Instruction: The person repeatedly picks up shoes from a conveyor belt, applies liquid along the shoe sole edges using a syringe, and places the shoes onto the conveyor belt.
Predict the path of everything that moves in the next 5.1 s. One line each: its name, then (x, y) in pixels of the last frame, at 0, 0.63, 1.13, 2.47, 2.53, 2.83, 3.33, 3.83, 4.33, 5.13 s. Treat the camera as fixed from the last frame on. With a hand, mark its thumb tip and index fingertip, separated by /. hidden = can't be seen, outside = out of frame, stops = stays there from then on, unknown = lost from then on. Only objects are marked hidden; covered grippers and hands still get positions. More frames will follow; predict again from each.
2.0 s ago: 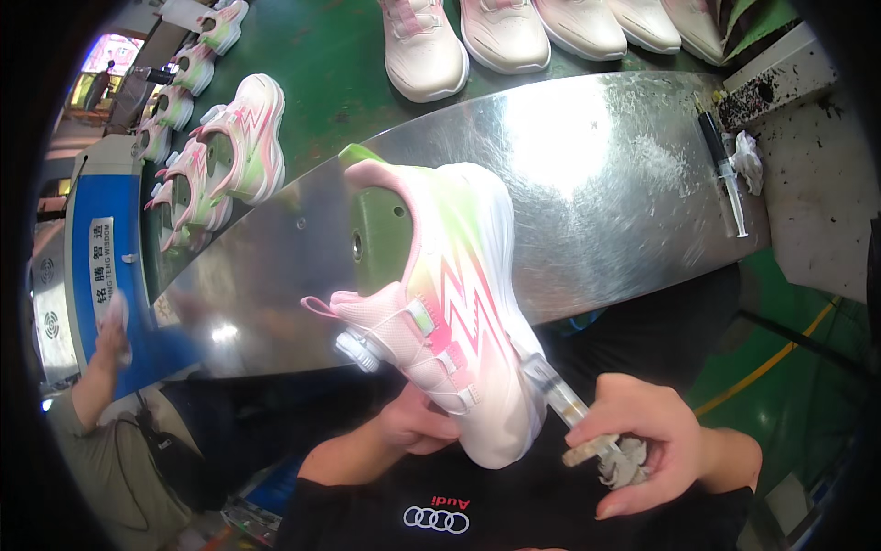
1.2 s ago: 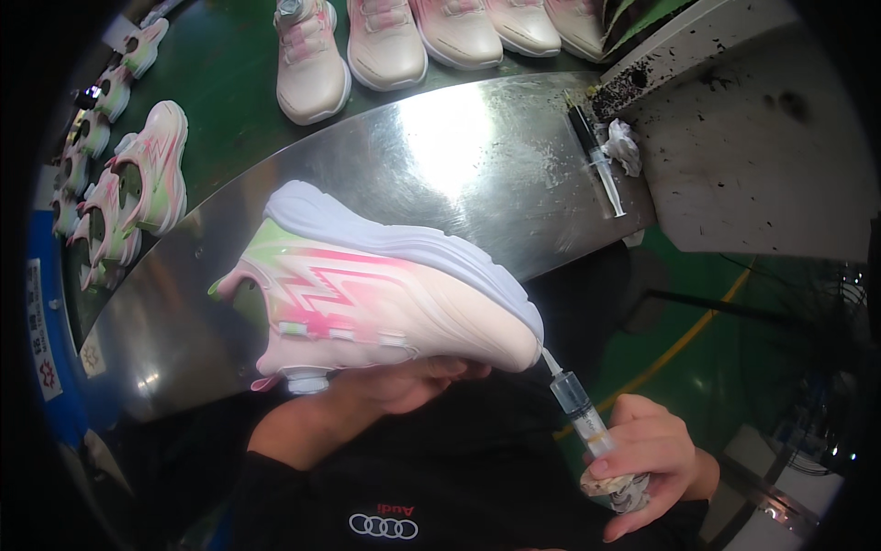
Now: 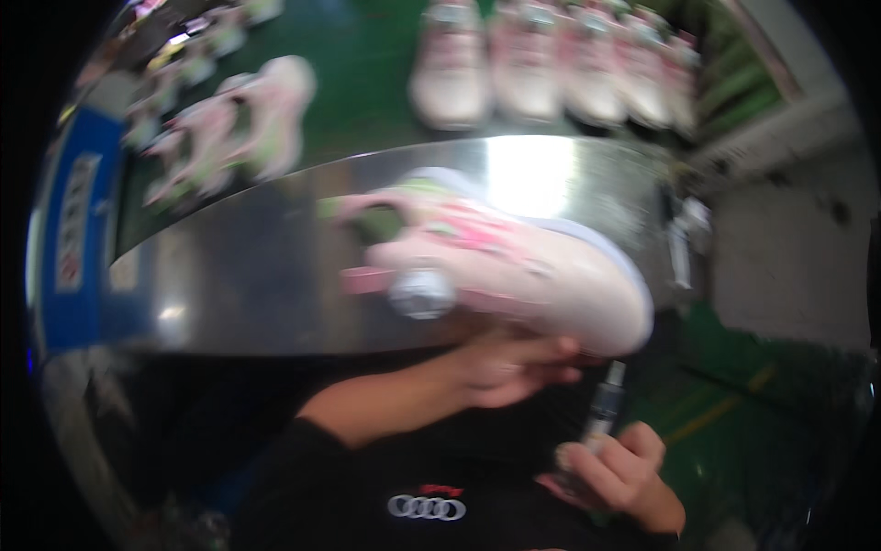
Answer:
clear syringe with wrapped plunger: (600, 417) (626, 271) (631, 247) (646, 260) (649, 262) (666, 276) (665, 300) (584, 306) (529, 308) (545, 285)
pink and white sneaker: (496, 269) (445, 292) (467, 45) (447, 70) stops
pink and white sneaker: (271, 117) (271, 117) (271, 117) (382, 193) (383, 194) (401, 183) (439, 221) (418, 268) (404, 287) (405, 240)
left hand: (565, 346)/(588, 323) (402, 385)/(423, 318) (448, 72)/(454, 75) (385, 293)/(339, 212) (379, 298)/(339, 213) (356, 117)/(357, 127) (411, 154)/(414, 97) (398, 271)/(389, 163) (401, 310)/(400, 181) (336, 204)/(358, 124)
right hand: (558, 474)/(576, 455) (592, 310)/(618, 276) (593, 289)/(622, 257) (613, 297)/(637, 261) (623, 298)/(645, 261) (655, 303)/(675, 261) (657, 370)/(669, 297) (761, 473)/(647, 352) (721, 488)/(599, 348) (661, 400)/(583, 314)

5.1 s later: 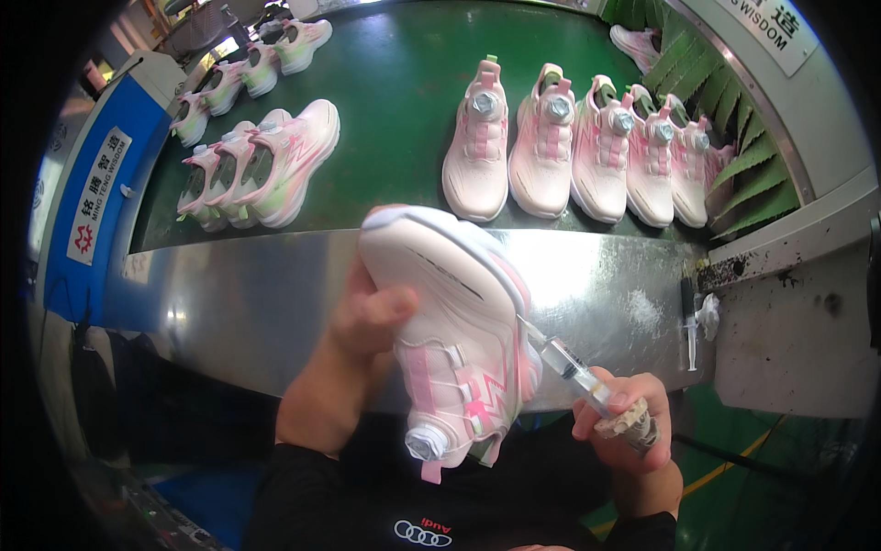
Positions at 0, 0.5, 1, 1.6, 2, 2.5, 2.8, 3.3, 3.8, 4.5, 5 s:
clear syringe with wrapped plunger: (584, 380) (562, 422) (556, 423) (536, 401) (522, 408) (517, 458) (566, 503) (611, 511) (585, 505) (622, 488) (614, 325)
pink and white sneaker: (454, 331) (450, 314) (452, 315) (406, 324) (403, 370) (434, 386) (453, 388) (505, 390) (517, 377) (489, 376) (407, 293)
left hand: (404, 298)/(417, 212) (373, 228)/(433, 209) (378, 202)/(424, 193) (292, 298)/(326, 281) (322, 421)/(327, 376) (411, 489)/(433, 427) (461, 485)/(498, 442) (536, 455)/(563, 396) (548, 438)/(570, 408) (519, 455)/(548, 425) (334, 374)/(351, 328)
right hand: (671, 464)/(612, 403) (623, 498)/(581, 441) (602, 498)/(571, 446) (545, 480)/(539, 426) (526, 491)/(525, 438) (529, 539)/(525, 485) outside/(571, 534) outside/(600, 550) (548, 550)/(563, 531) (564, 534)/(592, 519) (578, 377)/(603, 346)

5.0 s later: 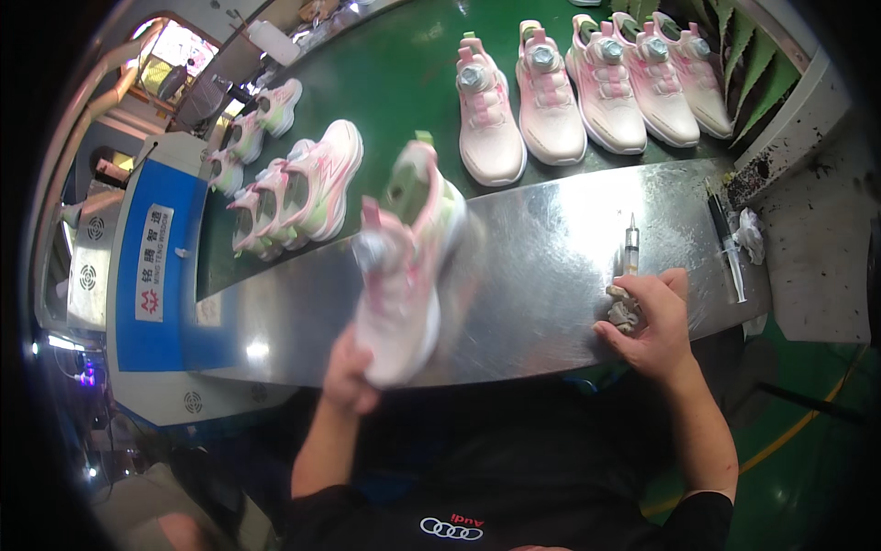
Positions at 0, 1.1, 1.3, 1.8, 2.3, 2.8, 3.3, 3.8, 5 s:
clear syringe with wrapped plunger: (630, 262) (619, 281) (619, 255) (631, 266) (665, 290) (646, 298) (523, 341) (505, 345) (571, 345)
pink and white sneaker: (406, 269) (444, 132) stops
pink and white sneaker: (326, 179) (319, 173) (331, 181) (385, 280) (393, 273) (483, 299) (442, 334) (434, 342) (448, 299)
left hand: (366, 352)/(385, 313) (309, 199)/(300, 190) (311, 196)/(322, 193) (360, 344)/(325, 292) (363, 196)/(359, 181) (431, 248)/(436, 196) (440, 337)/(433, 251) (446, 357)/(437, 262) (389, 266)/(398, 205)
right hand: (605, 324)/(620, 285) (587, 325)/(605, 285) (589, 316)/(608, 283) (592, 333)/(616, 289) (635, 342)/(654, 296) (665, 406)/(660, 308) (682, 484)/(577, 364) (649, 493)/(552, 375) (653, 449)/(595, 368)

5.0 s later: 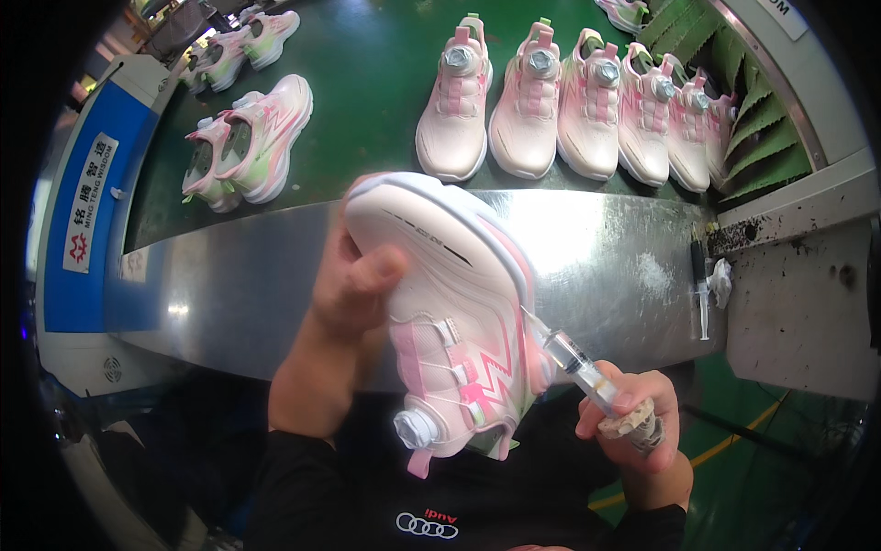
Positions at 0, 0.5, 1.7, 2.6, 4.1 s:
clear syringe with wrapped plunger: (589, 377) (579, 405) (560, 399) (538, 414) (609, 488)
pink and white sneaker: (452, 310) (480, 302) (452, 323) (454, 368) (545, 360)
left hand: (391, 261)/(400, 181) (373, 218)/(411, 183) (296, 242)/(333, 244) (397, 474)/(406, 401) (571, 418)/(597, 391)
right hand: (666, 476)/(614, 402) (643, 486)/(594, 424) (582, 485)/(570, 428) (546, 503)/(545, 448) (574, 534)/(590, 519)

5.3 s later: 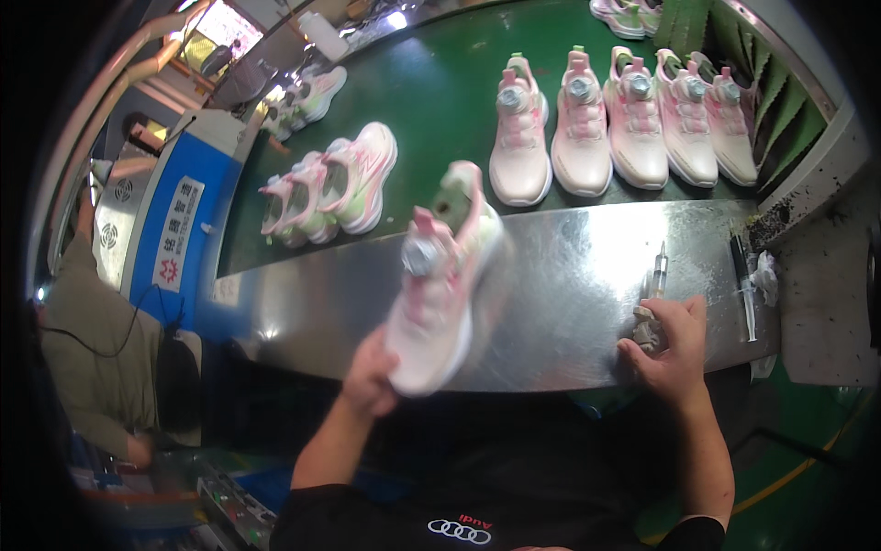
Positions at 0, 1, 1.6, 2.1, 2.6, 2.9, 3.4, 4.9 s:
clear syringe with wrapped plunger: (655, 289) (662, 293) (658, 295) (688, 324) (676, 342) (634, 348) (515, 355) (566, 359)
pink and white sneaker: (440, 282) (477, 146) stops
pink and white sneaker: (361, 176) (364, 174) (364, 265) (393, 295) (443, 297) (432, 307) (346, 325) (435, 290)
left hand: (393, 353)/(415, 318) (362, 202)/(343, 184) (347, 326)/(305, 266) (344, 237)/(349, 233) (405, 224)/(423, 190) (421, 271)/(440, 214) (441, 352)/(440, 255) (393, 256)/(433, 217)
right hand: (626, 342)/(648, 306) (629, 346)/(653, 310) (626, 347)/(650, 312) (660, 365)/(685, 323) (642, 412)/(674, 355) (673, 493)/(657, 362) (668, 528)/(563, 397) (635, 452)/(586, 380)

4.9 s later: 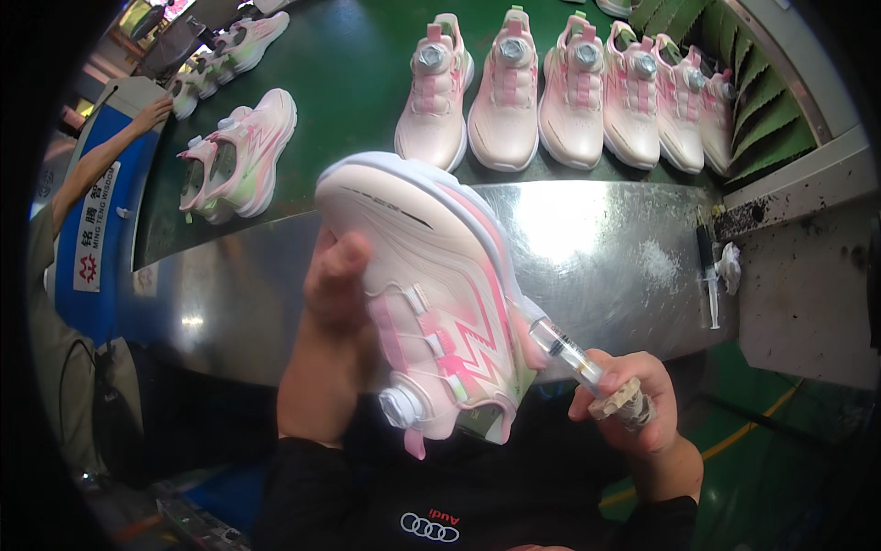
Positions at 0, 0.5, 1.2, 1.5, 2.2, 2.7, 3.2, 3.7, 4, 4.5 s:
clear syringe with wrapped plunger: (575, 361) (580, 406) (576, 397) (561, 386) (530, 388) (534, 438) (617, 492) (634, 484) (618, 486) (596, 484)
pink and white sneaker: (434, 296) (441, 288) (429, 289) (399, 304) (406, 350) (436, 357) (484, 355) (517, 356) (518, 349) (523, 334)
left hand: (358, 244)/(400, 188) (332, 199)/(403, 176) (338, 190)/(388, 177) (302, 242)/(351, 239) (339, 418)/(354, 370) (426, 466)/(442, 394) (511, 453)/(541, 397) (563, 425)/(584, 350) (568, 415)/(584, 354) (564, 409)/(592, 384)
right hand: (657, 451)/(597, 381) (637, 488)/(598, 430) (619, 477)/(590, 421) (575, 468)/(566, 411) (531, 474)/(533, 421) (548, 521)/(542, 472) outside/(617, 532) outside/(616, 530) (577, 547)/(597, 525) (567, 514)/(575, 508)

